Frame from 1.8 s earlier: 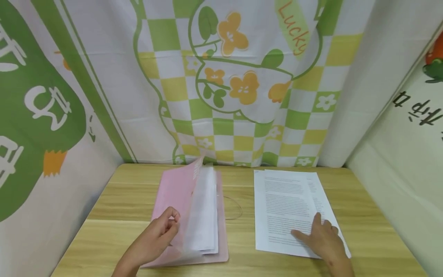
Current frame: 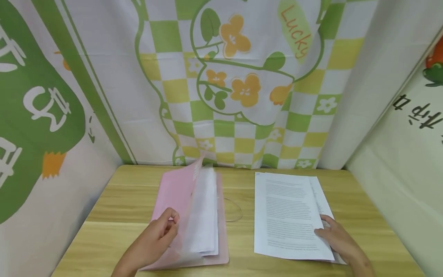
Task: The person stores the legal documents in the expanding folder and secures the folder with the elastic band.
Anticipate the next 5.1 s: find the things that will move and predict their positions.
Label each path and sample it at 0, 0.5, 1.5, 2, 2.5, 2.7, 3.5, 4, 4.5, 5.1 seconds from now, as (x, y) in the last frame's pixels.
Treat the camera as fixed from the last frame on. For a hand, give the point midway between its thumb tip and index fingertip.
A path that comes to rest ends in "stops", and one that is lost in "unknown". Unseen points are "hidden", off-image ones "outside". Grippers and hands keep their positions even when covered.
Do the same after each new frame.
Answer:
printed white document: (289, 213) (288, 205) (251, 210) (240, 201) (234, 201) (232, 203) (218, 209) (215, 210) (213, 210) (211, 210)
left hand: (183, 224) (184, 223) (185, 223) (186, 224) (188, 224) (189, 223) stops
right hand: (318, 220) (315, 216) (281, 209) (269, 203) (263, 201) (261, 203) (246, 205) (243, 212) (238, 214) (231, 215)

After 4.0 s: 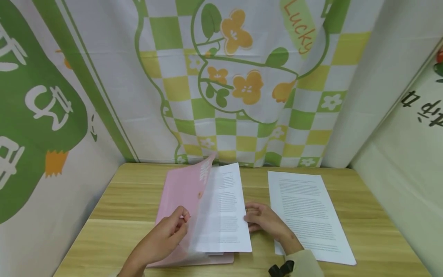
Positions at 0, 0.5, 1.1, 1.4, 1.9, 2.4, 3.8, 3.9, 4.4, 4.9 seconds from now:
printed white document: (217, 209) (215, 209) (212, 209) (211, 209) (211, 209) (209, 209) (209, 210) stops
right hand: (245, 211) (240, 212) (233, 214) (231, 212) (228, 208) (226, 208) (223, 208) (222, 208) (221, 208) (231, 207)

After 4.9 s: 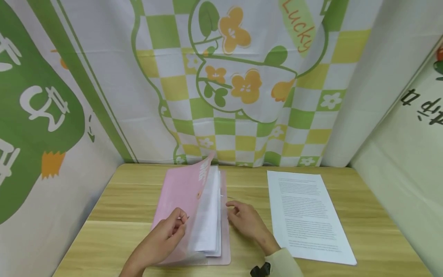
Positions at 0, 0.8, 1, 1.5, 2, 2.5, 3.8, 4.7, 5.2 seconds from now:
right hand: (231, 208) (314, 215) (327, 223) (332, 233) (335, 234) (336, 234) (332, 229) (324, 230) (323, 225)

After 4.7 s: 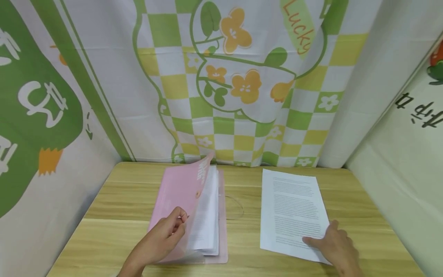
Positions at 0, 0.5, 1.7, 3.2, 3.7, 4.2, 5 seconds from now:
printed white document: (294, 212) (294, 211) (290, 205) (251, 204) (240, 203) (233, 200) (222, 200)
right hand: (320, 230) (319, 224) (324, 214) (284, 202) (270, 199) (263, 196) (250, 199)

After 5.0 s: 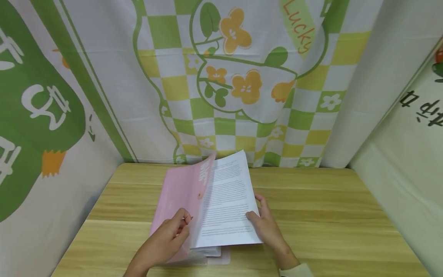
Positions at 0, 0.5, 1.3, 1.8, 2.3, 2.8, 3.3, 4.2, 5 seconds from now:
printed white document: (224, 202) (222, 205) (217, 204) (217, 206) (217, 205) (213, 206) (211, 207) (211, 209) (215, 213)
left hand: (193, 224) (194, 224) (195, 224) (194, 225) (194, 225) (195, 224) (196, 225) (197, 226) (202, 233)
right hand: (252, 200) (252, 199) (245, 202) (244, 203) (244, 202) (235, 203) (229, 204) (229, 200) (226, 200)

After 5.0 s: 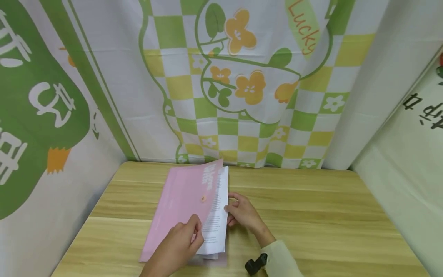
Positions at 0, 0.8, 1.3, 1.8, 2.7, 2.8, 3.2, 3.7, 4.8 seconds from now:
left hand: (204, 232) (211, 233) (207, 232) (208, 233) (214, 238) (215, 239) (218, 242) (220, 245) (209, 234)
right hand: (228, 200) (228, 201) (225, 202) (220, 204) (222, 207) (222, 208) (226, 207) (238, 207) (241, 207)

